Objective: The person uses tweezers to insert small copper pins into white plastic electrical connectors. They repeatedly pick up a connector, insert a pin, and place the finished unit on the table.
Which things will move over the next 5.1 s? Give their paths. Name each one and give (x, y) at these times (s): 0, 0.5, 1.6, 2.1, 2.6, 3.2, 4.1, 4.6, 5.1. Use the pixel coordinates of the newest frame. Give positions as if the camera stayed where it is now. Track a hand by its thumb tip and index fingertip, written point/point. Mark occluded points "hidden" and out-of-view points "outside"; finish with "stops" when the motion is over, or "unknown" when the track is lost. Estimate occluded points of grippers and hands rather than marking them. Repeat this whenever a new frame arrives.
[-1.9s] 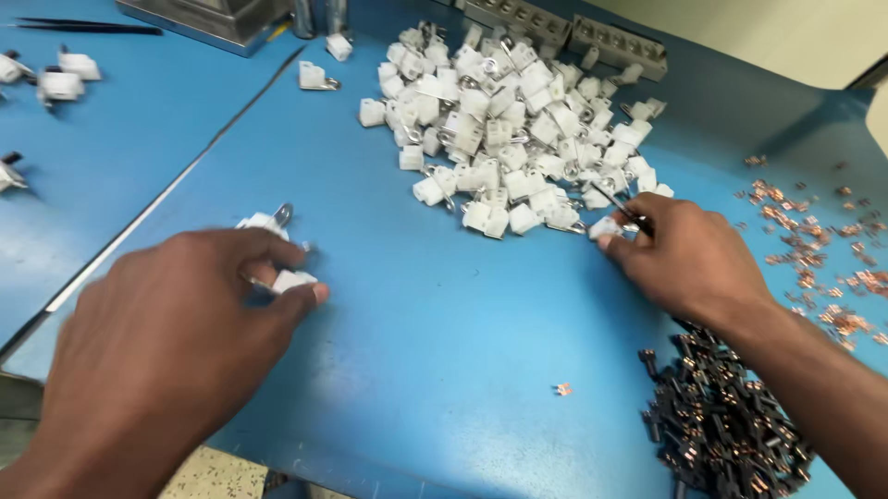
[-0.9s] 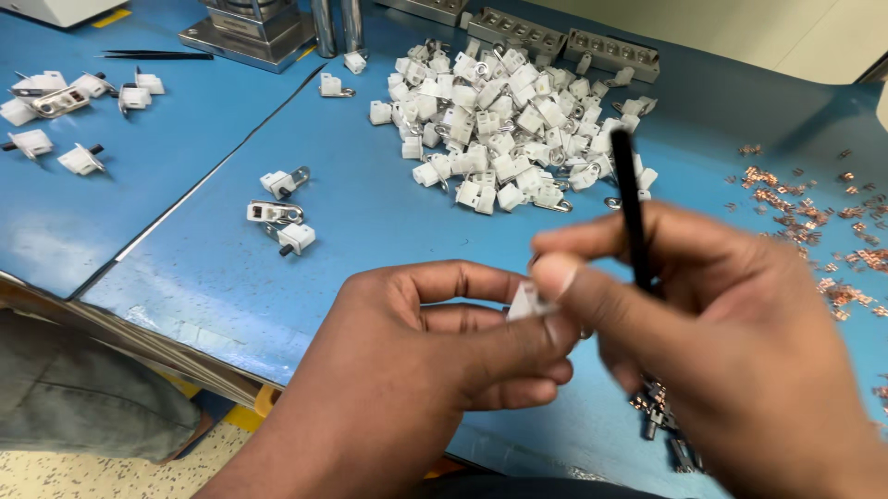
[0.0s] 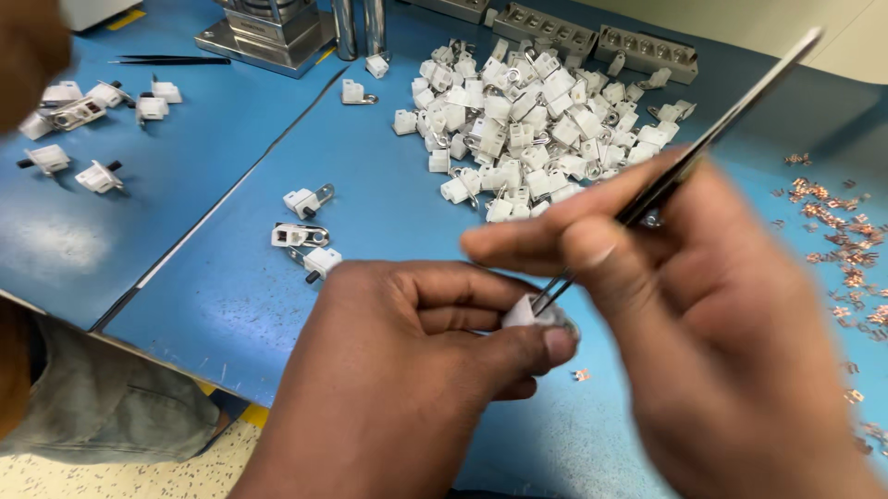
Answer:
black metal tweezers: (673, 173) (540, 198) (730, 282) (638, 222) (630, 209) (715, 183) (608, 271) (772, 312) (797, 236)
white plastic connector: (534, 316) (327, 269) (348, 234) stops
white plastic connector: hidden (531, 211) (560, 363) (527, 319) (528, 317) (568, 326) (335, 258) stops
white plastic connector: hidden hidden hidden hidden hidden hidden (535, 296) (581, 353) (588, 350)
black pin with copper contact: hidden hidden (703, 306) (567, 315) (554, 310) (590, 320) hidden hidden hidden
black pin with copper contact: hidden hidden hidden hidden hidden hidden hidden (734, 330) (712, 271)
left hand: (561, 353)/(551, 338) (343, 296)/(318, 271) (592, 400)/(566, 360) (557, 358)/(551, 325) (565, 343)/(553, 310) (607, 360)/(584, 333) (542, 307)/(529, 251) (618, 389)/(593, 343) (637, 391)/(558, 341)
right hand: (591, 235)/(571, 233) (522, 225)/(545, 210) (726, 316)/(721, 311) (589, 293)/(615, 297) (571, 269)/(598, 286) (695, 201)/(662, 203) (588, 329)/(595, 321) (747, 346)/(741, 321) (755, 270)/(722, 269)

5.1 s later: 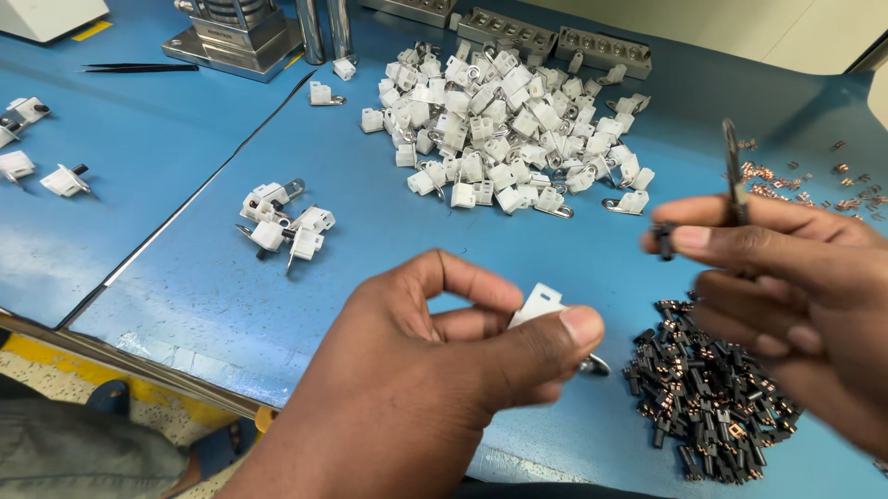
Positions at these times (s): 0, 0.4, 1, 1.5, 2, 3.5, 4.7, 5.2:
black metal tweezers: (737, 201) (708, 205) (628, 295) (644, 140) (657, 117) (652, 135) hidden (539, 200)
white plastic connector: (541, 308) (517, 262) (510, 293) (514, 270) (512, 229) (513, 242) (298, 228) (305, 272)
white plastic connector: (463, 195) (463, 195) (463, 195) (463, 195) (463, 195) (463, 195) (462, 194) (487, 237)
black pin with copper contact: (665, 240) (556, 251) (546, 263) (536, 274) (537, 243) (532, 256) hidden (330, 306)
left hand: (580, 337)/(517, 305) (559, 308)/(528, 279) (578, 323)/(553, 301) (562, 332)/(532, 309) (570, 288)/(550, 279) (561, 295)/(544, 267) (302, 263)/(287, 259) (512, 257)/(482, 226)
right hand: (701, 235)/(675, 238) (601, 262)/(595, 227) (569, 290)/(549, 270) (621, 151)/(585, 157) (659, 143)/(628, 144) (623, 158)/(604, 171) (468, 209)/(460, 186) (530, 233)/(528, 266)

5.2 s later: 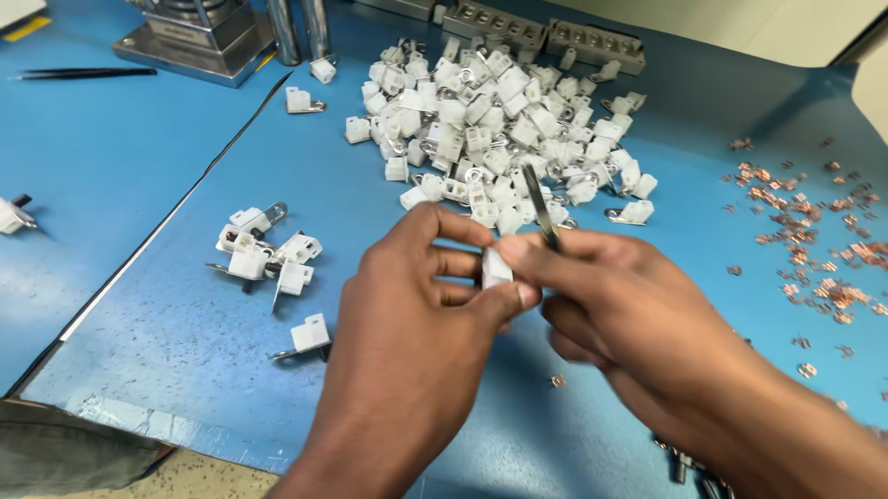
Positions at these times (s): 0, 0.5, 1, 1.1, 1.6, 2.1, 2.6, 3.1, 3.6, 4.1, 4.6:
black metal tweezers: (544, 219) (724, 269) (628, 324) (611, 324) (685, 179) (541, 194) (531, 210) (717, 267) (641, 215) (520, 304) (625, 172)
white plastic connector: (495, 269) (574, 345) (502, 309) (489, 338) (537, 324) (479, 323) (347, 294) (372, 306) stops
white plastic connector: hidden hidden hidden hidden hidden hidden (512, 217) (509, 384) (521, 366) (420, 320) (502, 328)
black pin with copper contact: hidden (692, 307) (540, 337) (543, 338) (559, 341) (453, 315) (396, 300) (361, 291) stops
black pin with copper contact: hidden hidden hidden hidden hidden hidden hidden hidden (585, 299) (561, 314) (520, 341)
left hand: (523, 290)/(485, 252) (614, 367)/(591, 370) (551, 321)/(551, 320) (537, 342)/(538, 325) (577, 344)/(575, 339) (511, 335)/(511, 318) (371, 312)/(375, 265) (545, 405)/(515, 366) (561, 388)/(509, 369) (457, 329)/(426, 316) (536, 360)/(493, 331)
right hand: (537, 256)/(533, 287) (700, 295)/(706, 290) (586, 330)/(572, 291) (565, 299)/(546, 272) (640, 144)/(585, 148) (512, 229)/(491, 236) (509, 232)/(544, 217) (677, 302)/(684, 290) (596, 263)/(595, 258) (498, 262)/(502, 268) (595, 163)/(541, 159)

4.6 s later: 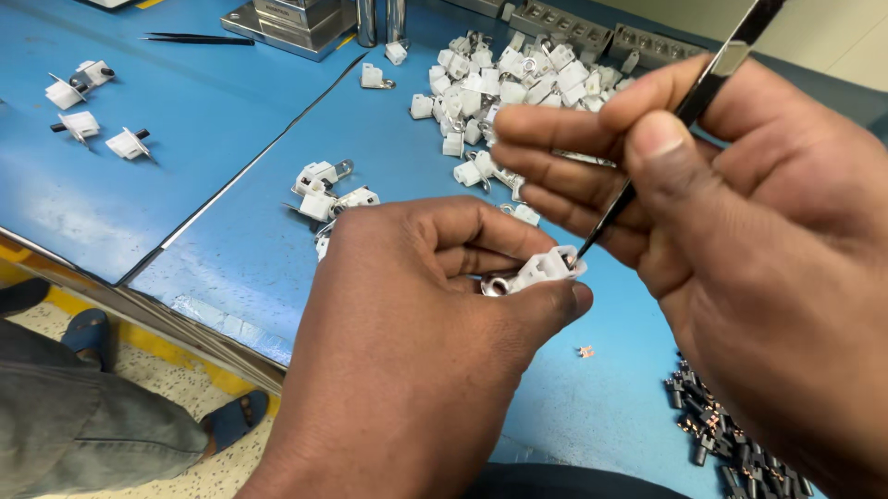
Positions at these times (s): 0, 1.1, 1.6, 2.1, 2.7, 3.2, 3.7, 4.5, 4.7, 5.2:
black metal tweezers: (684, 118) (736, 282) (780, 258) (700, 307) (740, 183) (717, 164) (683, 273) (755, 223) (776, 166) (767, 136)
white plastic connector: (548, 269) (380, 237) stops
white plastic connector: hidden (568, 308) (657, 328) (571, 284) (561, 275) (579, 287) (416, 245) hidden hidden hidden
white plastic connector: hidden hidden hidden hidden hidden hidden hidden (581, 235) (624, 230) (588, 248)
black pin with copper contact: (570, 259) (381, 218) stops
black pin with copper contact: hidden hidden (720, 285) (593, 281) (570, 280) (588, 282) hidden hidden hidden hidden
black pin with copper contact: hidden hidden (695, 300) hidden hidden hidden (660, 293) (643, 269) (628, 215) (586, 246)
left hand: (575, 306)/(535, 283) (594, 339)/(572, 324) (656, 358)/(616, 353) (596, 314)/(565, 300) (584, 307)/(552, 294) (599, 329)/(567, 307) (416, 289)/(413, 242) (579, 264)/(572, 250) (638, 279)/(626, 287) (608, 291)/(591, 297)
right hand: (657, 109)/(608, 106) (683, 332)/(684, 320) (729, 296)/(734, 282) (631, 282)/(635, 268) (724, 173)/(664, 177) (611, 207)/(607, 181) (637, 294)/(655, 282) (668, 247)/(655, 247) (661, 182)/(641, 177) (754, 65)/(679, 95)

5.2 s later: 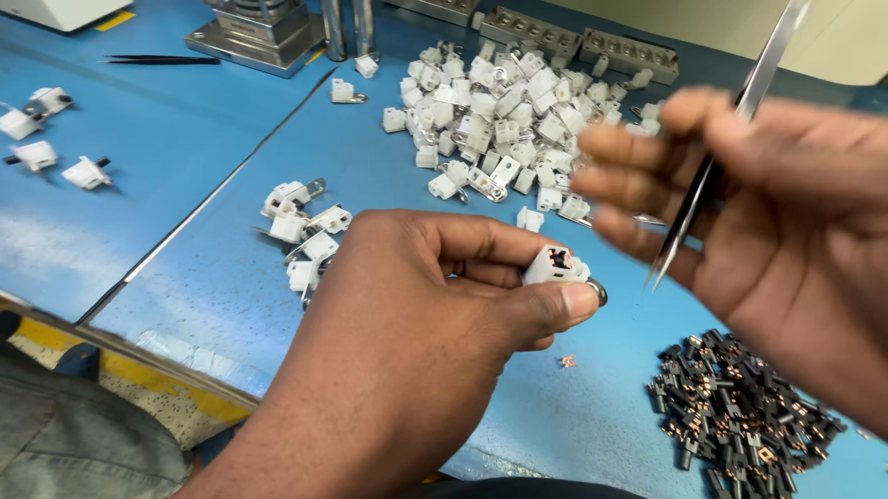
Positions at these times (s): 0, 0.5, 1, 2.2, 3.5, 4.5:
black metal tweezers: (724, 146) (687, 148) (544, 217) (705, 260) (630, 266) (716, 192)
white plastic connector: (555, 268) (577, 290) (398, 262) (385, 249) stops
white plastic connector: (529, 219) (529, 219) (529, 219) (511, 227) (506, 347) (570, 365)
black pin with copper contact: hidden hidden hidden hidden (528, 310) (606, 406)
left hand: (582, 303)/(568, 308) (641, 282)/(629, 256) (385, 260)/(351, 242) (518, 239)/(495, 214) (539, 364)/(533, 342) (613, 394)/(565, 384)
right hand: (706, 76)/(639, 107) (609, 180)/(588, 182) (533, 239)/(547, 236) (663, 289)/(680, 288) (555, 303)/(549, 281) (727, 163)/(668, 158)

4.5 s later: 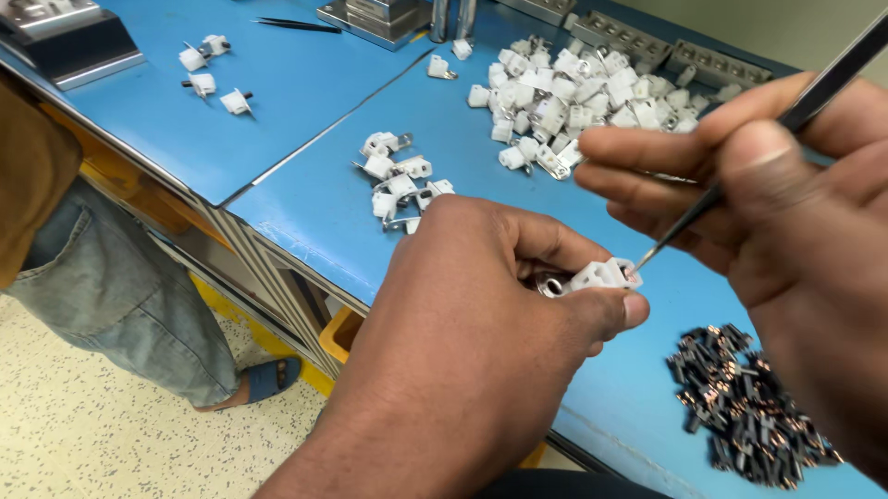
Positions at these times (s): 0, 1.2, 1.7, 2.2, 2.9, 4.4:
black metal tweezers: (756, 155) (657, 344) (742, 330) (751, 261) (704, 314) (693, 225)
white plastic connector: (605, 277) (474, 228) stops
white plastic connector: hidden (566, 325) (573, 320) (565, 287) (494, 277) (486, 240)
black pin with copper contact: (629, 272) (468, 214) stops
black plastic pin: hidden hidden (718, 347) (672, 278) hidden (592, 272)
small copper contact clip: (603, 325) (603, 325) (603, 325) (603, 325) (603, 325) (600, 270)
left hand: (636, 308)/(597, 311) (586, 324)/(574, 341) (589, 336)/(570, 343) (592, 307)/(575, 309) (536, 290)/(536, 304) (592, 271)/(560, 284)
right hand: (767, 127)/(721, 127) (618, 365)/(632, 346) (707, 355)/(702, 334) (706, 273)/(678, 275) (638, 308)/(662, 324) (635, 266)/(633, 266)

